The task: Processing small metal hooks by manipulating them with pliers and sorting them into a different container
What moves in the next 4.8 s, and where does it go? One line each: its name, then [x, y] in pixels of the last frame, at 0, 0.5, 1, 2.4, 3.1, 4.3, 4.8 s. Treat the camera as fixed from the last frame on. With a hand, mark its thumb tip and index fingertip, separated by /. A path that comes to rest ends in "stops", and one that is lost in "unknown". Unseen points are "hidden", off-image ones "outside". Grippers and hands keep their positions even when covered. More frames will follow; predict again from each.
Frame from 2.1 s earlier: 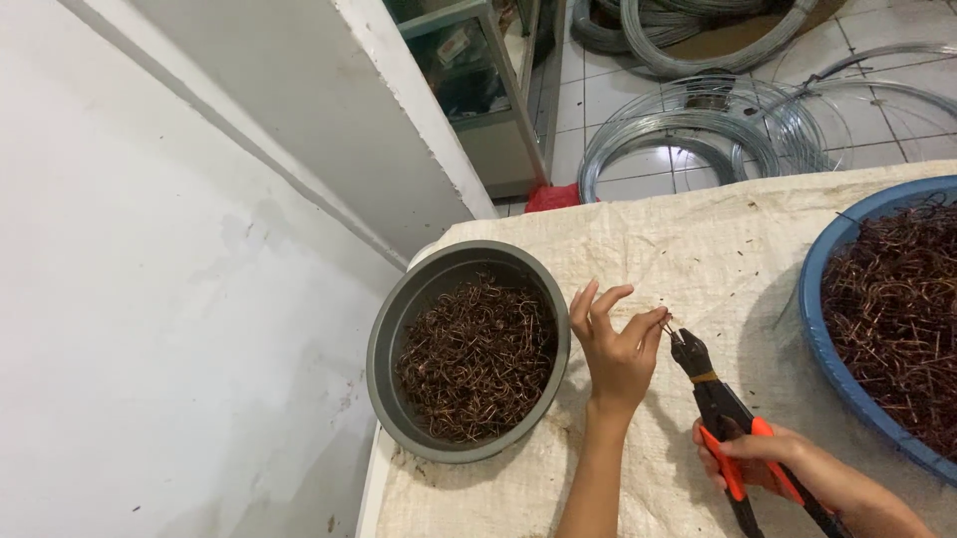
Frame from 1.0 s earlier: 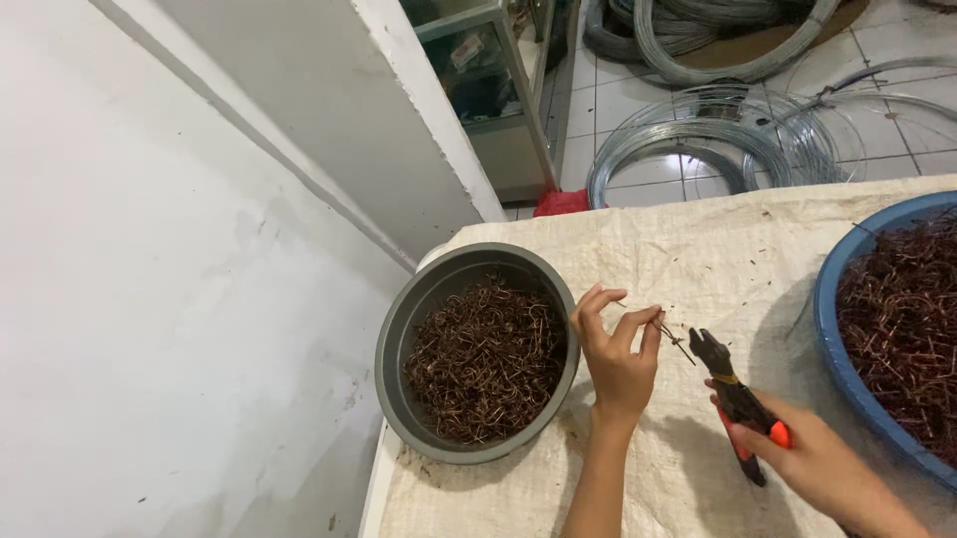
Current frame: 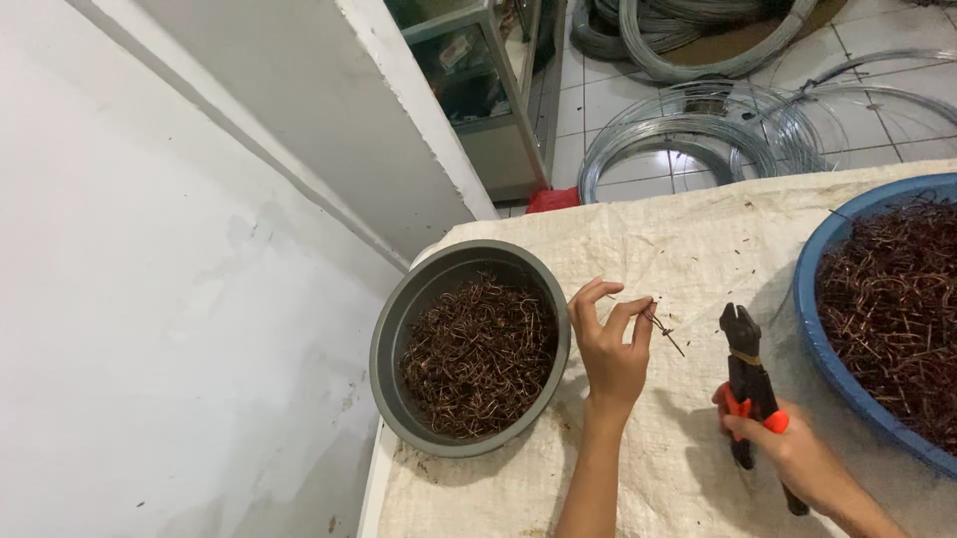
black and orange cutting pliers: [755, 399] [741, 408] [715, 418] [711, 413] [698, 397] [720, 387] [723, 393]
small brown wire hook: [664, 329] [666, 325] [658, 323] [657, 319] [653, 311] [659, 305] [653, 316]
left hand: [648, 302]/[648, 301] [646, 304]/[647, 302] [644, 303]/[646, 302] [650, 307]/[650, 306] [646, 311]/[646, 299] [705, 362]/[656, 341] [769, 403]/[756, 401]
right hand: [726, 419]/[717, 411] [730, 445]/[709, 436] [717, 469]/[690, 453] [714, 457]/[680, 432] [686, 433]/[688, 433] [710, 421]/[715, 434] [721, 419]/[720, 429]

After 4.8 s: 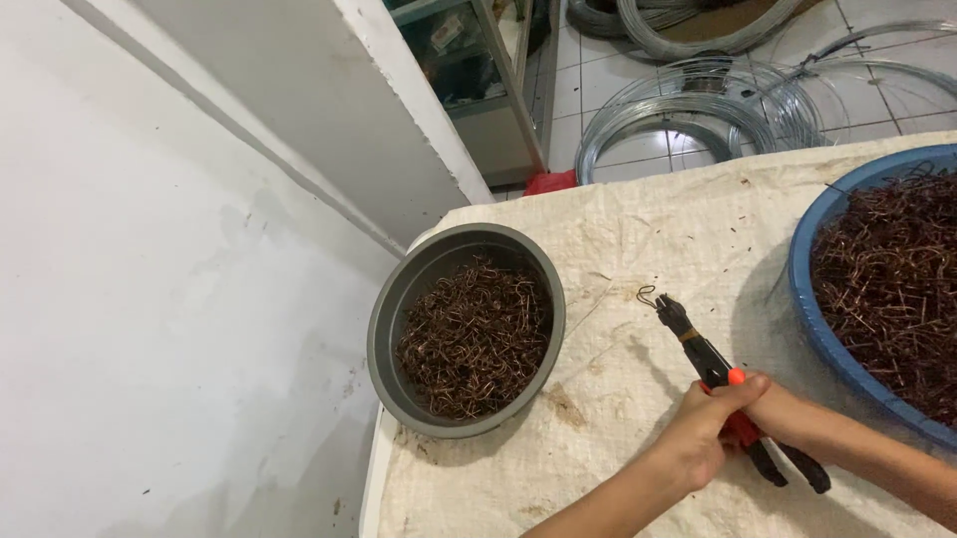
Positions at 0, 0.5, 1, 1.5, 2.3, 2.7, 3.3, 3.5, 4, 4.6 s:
black and orange cutting pliers: [716, 371] [717, 382] [713, 389] [721, 381] [703, 348] [710, 345] [746, 396] [718, 356] [657, 378] [672, 386]
small brown wire hook: [648, 296] [652, 311] [646, 327] [622, 339] [625, 340] [643, 310] hidden hidden hidden hidden
left hand: [761, 379]/[749, 377] [758, 395]/[762, 397] [757, 394]/[759, 400] [764, 386]/[766, 399] [607, 344]/[605, 319] [625, 304]/[620, 301] [828, 274]/[803, 239] [717, 276]/[703, 246] [514, 298]/[501, 284] [518, 304]/[510, 295]
right hand: [714, 397]/[714, 406] [733, 419]/[725, 426] [731, 404]/[737, 419] [758, 395]/[751, 407] [690, 372]/[701, 352] [709, 362]/[673, 355] [720, 364]/[679, 358] [711, 376]/[691, 357] [670, 411]/[630, 398] [673, 409]/[644, 402]

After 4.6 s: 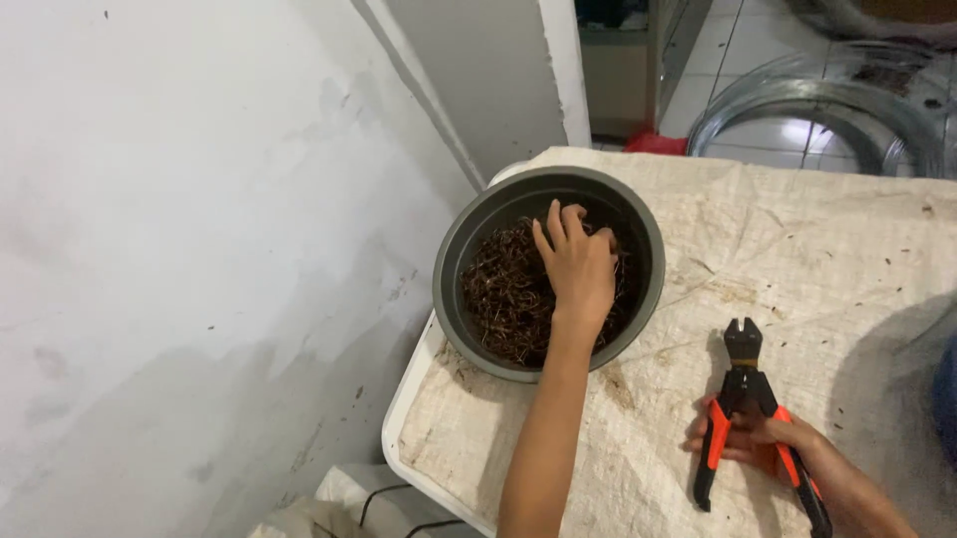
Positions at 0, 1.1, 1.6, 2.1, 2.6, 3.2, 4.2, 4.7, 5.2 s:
black and orange cutting pliers: [746, 399] [769, 388] [776, 390] [781, 387] [785, 386] [813, 384] [829, 401] [850, 392] [832, 389]
small brown wire hook: hidden [760, 297] [747, 311] [740, 320] [851, 301] [814, 270] [818, 278] [806, 279] [795, 276]
left hand: [611, 265]/[606, 253] [759, 293]/[748, 299] [746, 299]/[742, 303] [742, 302]/[742, 280] [868, 287]/[851, 291] [802, 248]/[794, 256] [803, 250]/[797, 264] [802, 258]/[786, 266] [783, 250]/[776, 263]
right hand: [740, 421]/[705, 404] [764, 416]/[726, 387] [770, 421]/[726, 388] [776, 415]/[728, 385] [784, 430]/[735, 382] [796, 423]/[760, 357] [800, 436]/[789, 381] [820, 423]/[799, 376] [814, 428]/[779, 382]

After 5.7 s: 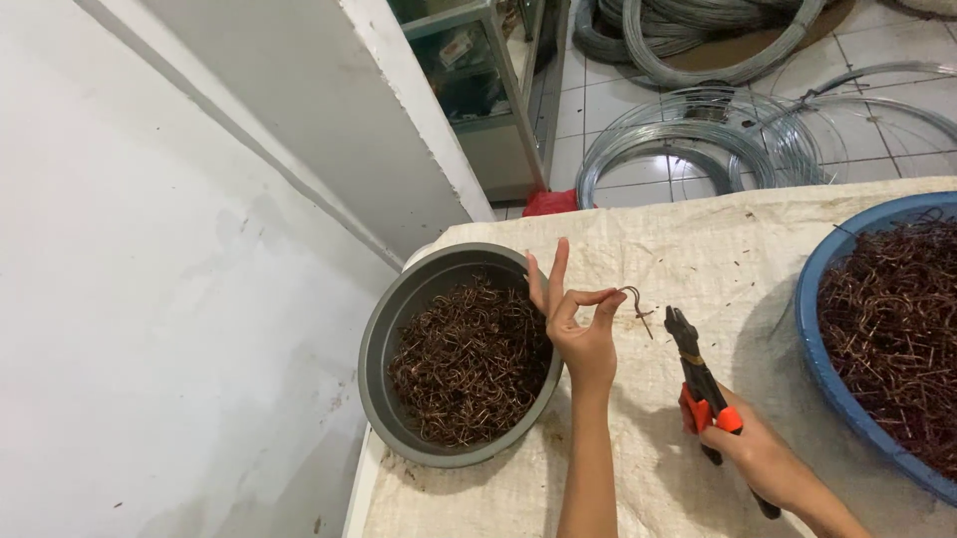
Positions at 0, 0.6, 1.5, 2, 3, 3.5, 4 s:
small brown wire hook: [637, 308] [639, 306] [622, 304] [647, 308] [657, 305] stops
left hand: [620, 286]/[620, 304] [623, 286]/[621, 305] [606, 285]/[605, 300] [640, 290]/[634, 300] [651, 291]/[642, 306] stops
right hand: [695, 428]/[692, 422] [710, 426]/[704, 438] [696, 422]/[662, 408] [694, 424]/[692, 415] [701, 444]/[675, 421] [706, 449]/[675, 419] [707, 445]/[670, 426]

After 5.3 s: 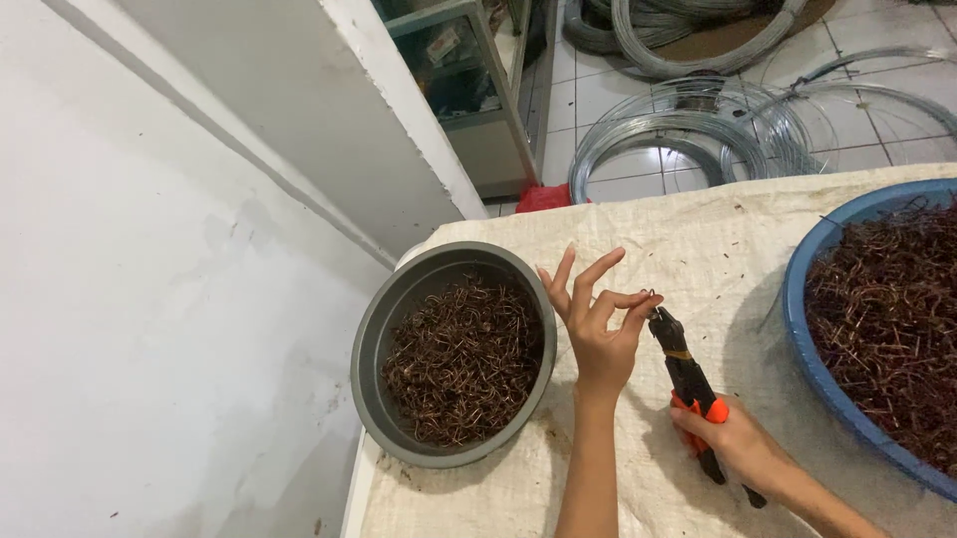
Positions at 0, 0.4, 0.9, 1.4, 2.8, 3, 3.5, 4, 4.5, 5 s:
black and orange cutting pliers: [694, 392] [689, 380] [681, 385] [691, 382] [677, 398] [672, 377] [674, 373] [664, 380] [656, 382] [653, 381]
left hand: [659, 295]/[645, 307] [650, 286]/[636, 293] [671, 288]/[652, 289] [661, 289]/[643, 295] [581, 294]/[572, 273] [547, 305]/[538, 290] [476, 323]/[463, 309] [467, 346]/[474, 335] [471, 337]/[458, 340] [441, 323]/[442, 337]
right hand: [669, 411]/[685, 432] [663, 399]/[677, 403] [654, 402]/[673, 413] [664, 397]/[661, 409] [674, 435]/[641, 426] [666, 411]/[637, 406] [675, 408]/[697, 348] [678, 381]/[675, 347] [664, 380]/[663, 350] [655, 380]/[661, 350]

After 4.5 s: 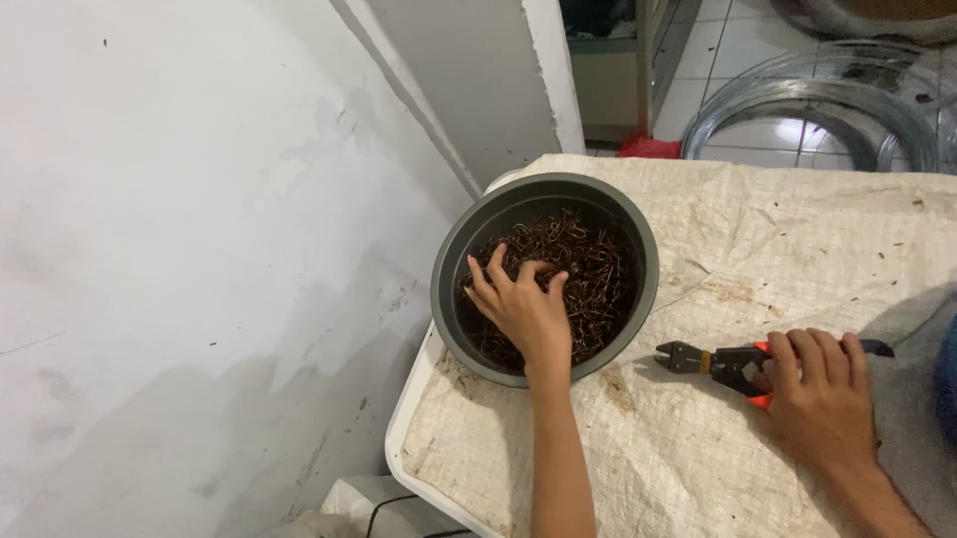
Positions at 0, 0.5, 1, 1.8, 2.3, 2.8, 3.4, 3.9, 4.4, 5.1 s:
black and orange cutting pliers: [751, 369] [748, 368] [748, 370] [747, 370] [746, 368] [746, 369] [698, 387] [636, 405] [619, 369] [613, 352]
left hand: [564, 272]/[550, 271] [546, 248]/[543, 262] [555, 243]/[553, 259] [513, 265]/[510, 270] [516, 287]/[514, 291] [517, 281]/[512, 287] [532, 282]/[523, 274] [526, 278]/[519, 278] [512, 278]/[517, 272] [500, 264]/[500, 263]
right hand: [760, 370]/[772, 339] [751, 367]/[771, 338] [756, 380]/[770, 339] [756, 371]/[768, 340] [760, 382]/[767, 337] [755, 382]/[766, 338] [705, 379]/[704, 344] [641, 394]/[623, 356] [646, 392]/[610, 322] [646, 381]/[610, 311]

